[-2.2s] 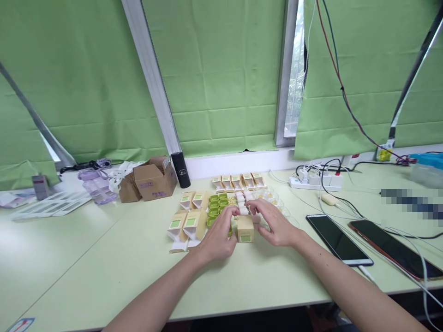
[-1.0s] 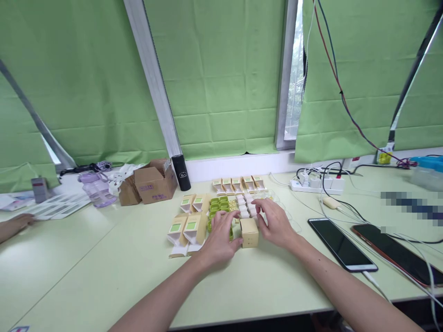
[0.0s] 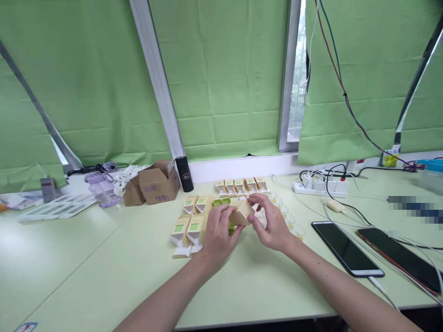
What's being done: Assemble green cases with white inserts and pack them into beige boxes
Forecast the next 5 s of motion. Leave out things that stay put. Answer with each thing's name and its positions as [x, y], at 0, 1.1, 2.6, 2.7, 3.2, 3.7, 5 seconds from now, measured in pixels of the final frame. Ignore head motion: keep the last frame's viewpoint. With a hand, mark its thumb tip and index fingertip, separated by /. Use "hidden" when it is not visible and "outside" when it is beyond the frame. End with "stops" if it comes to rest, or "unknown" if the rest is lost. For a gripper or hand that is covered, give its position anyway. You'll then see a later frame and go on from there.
left hand: [240, 223]/[237, 208] [236, 225]/[244, 215] [234, 225]/[235, 204] [233, 225]/[234, 203] [232, 223]/[231, 204] [232, 224]/[231, 203] [233, 222]/[237, 202]
right hand: [250, 215]/[249, 199] [249, 227]/[248, 207] [259, 215]/[246, 210] [258, 216]/[245, 211] [254, 218]/[245, 217] [249, 221]/[241, 215] [248, 211]/[249, 215]

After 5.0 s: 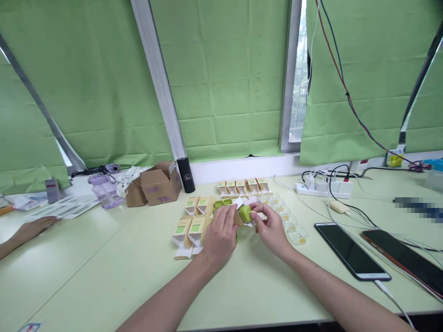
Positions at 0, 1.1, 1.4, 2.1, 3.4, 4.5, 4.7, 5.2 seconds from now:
beige cardboard box with green label: [237, 216] [233, 210] [231, 207] [226, 200] [227, 206] [236, 202] stops
green case lid: [245, 214] [261, 222] [264, 238] [251, 229] [250, 244] stops
clear plastic case base: hidden [259, 229] [252, 235] [249, 246] [250, 254] stops
small beige ring peg: hidden hidden hidden [254, 224] [250, 240] stops
left hand: [234, 223]/[239, 203] [226, 217]/[231, 199] [224, 216]/[228, 197] [226, 211]/[216, 193] [222, 208]/[225, 202] [236, 215]/[231, 200] [239, 210]/[233, 198] [237, 211]/[233, 199]
right hand: [250, 212]/[251, 216] [257, 212]/[265, 215] [257, 232]/[264, 230] [250, 223]/[252, 226] [252, 242]/[247, 242] [240, 204]/[240, 205] stops

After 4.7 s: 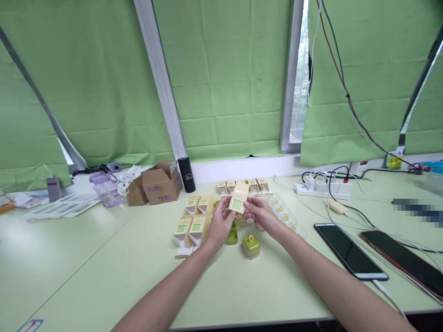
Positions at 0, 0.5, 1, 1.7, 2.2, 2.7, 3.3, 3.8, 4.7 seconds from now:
left hand: [239, 210]/[234, 198] [238, 211]/[234, 199] [236, 214]/[232, 202] [235, 214]/[232, 199] [235, 215]/[230, 201] [229, 208]/[231, 202] [238, 211]/[230, 203] [233, 208]/[232, 206] [234, 208]/[230, 213]

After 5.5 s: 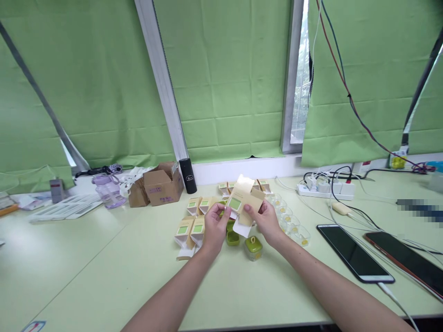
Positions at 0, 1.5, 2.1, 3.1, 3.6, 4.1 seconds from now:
beige cardboard box with green label: [243, 204] [235, 191] [209, 184] [214, 188] stops
left hand: [233, 207]/[229, 212] [224, 198]/[222, 203] [206, 185]/[204, 186] [212, 193]/[208, 193] [209, 193]/[206, 192] unknown

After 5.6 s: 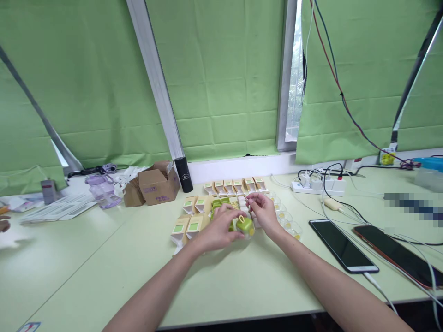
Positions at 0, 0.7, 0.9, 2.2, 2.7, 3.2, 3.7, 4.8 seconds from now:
green case lid: [244, 224] [232, 206] [234, 203] [231, 207] [231, 209] [232, 212] [222, 203] [219, 203]
clear plastic case base: [248, 231] [238, 205] [238, 205] [241, 208] [241, 210] [242, 214] [238, 216] [285, 237]
white insert: hidden [238, 205] [238, 205] [238, 208] [234, 207] [231, 206] [228, 205] [224, 203]
small beige ring peg: [242, 219] hidden hidden [224, 204] [224, 206] [226, 208] [215, 200] [212, 203]
left hand: [244, 237]/[247, 218] [234, 209]/[232, 198] [233, 211]/[231, 197] [227, 205]/[226, 201] [226, 205]/[226, 206] [226, 209]/[227, 210] [217, 200]/[216, 202] [216, 199]/[214, 204]
right hand: [246, 199]/[247, 199] [242, 204]/[237, 208] [243, 203]/[237, 207] [234, 213]/[241, 199] [233, 221]/[235, 203] [235, 220]/[235, 201] [238, 219]/[238, 200] [285, 238]/[281, 240]

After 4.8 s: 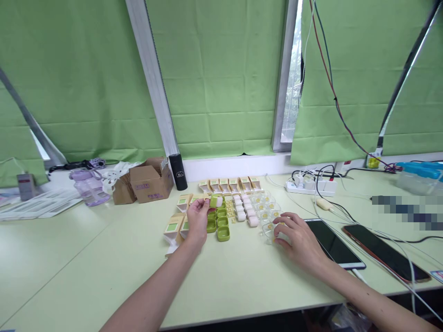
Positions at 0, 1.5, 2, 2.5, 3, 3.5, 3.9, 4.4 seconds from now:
green case lid: [215, 202] [223, 209] [230, 206] [233, 205] [228, 210] [229, 209] [226, 210] [225, 210]
white insert: [219, 202] [229, 209] [235, 208] [233, 207] [231, 206] [229, 208] stops
small beige ring peg: [208, 201] hidden [215, 205] [218, 205] hidden hidden hidden hidden
left hand: [212, 198]/[209, 202] [222, 206]/[220, 209] [218, 202]/[215, 206] [222, 204]/[218, 204] [230, 206]/[227, 201] [230, 207]/[227, 202] [231, 212]/[230, 203] [225, 212]/[229, 205]
right hand: [279, 237]/[276, 238] [231, 213]/[225, 201] [230, 213]/[237, 206] [238, 201]/[236, 204] [229, 210]/[234, 202] [233, 213]/[231, 200] [233, 214]/[227, 203] [233, 214]/[225, 206]

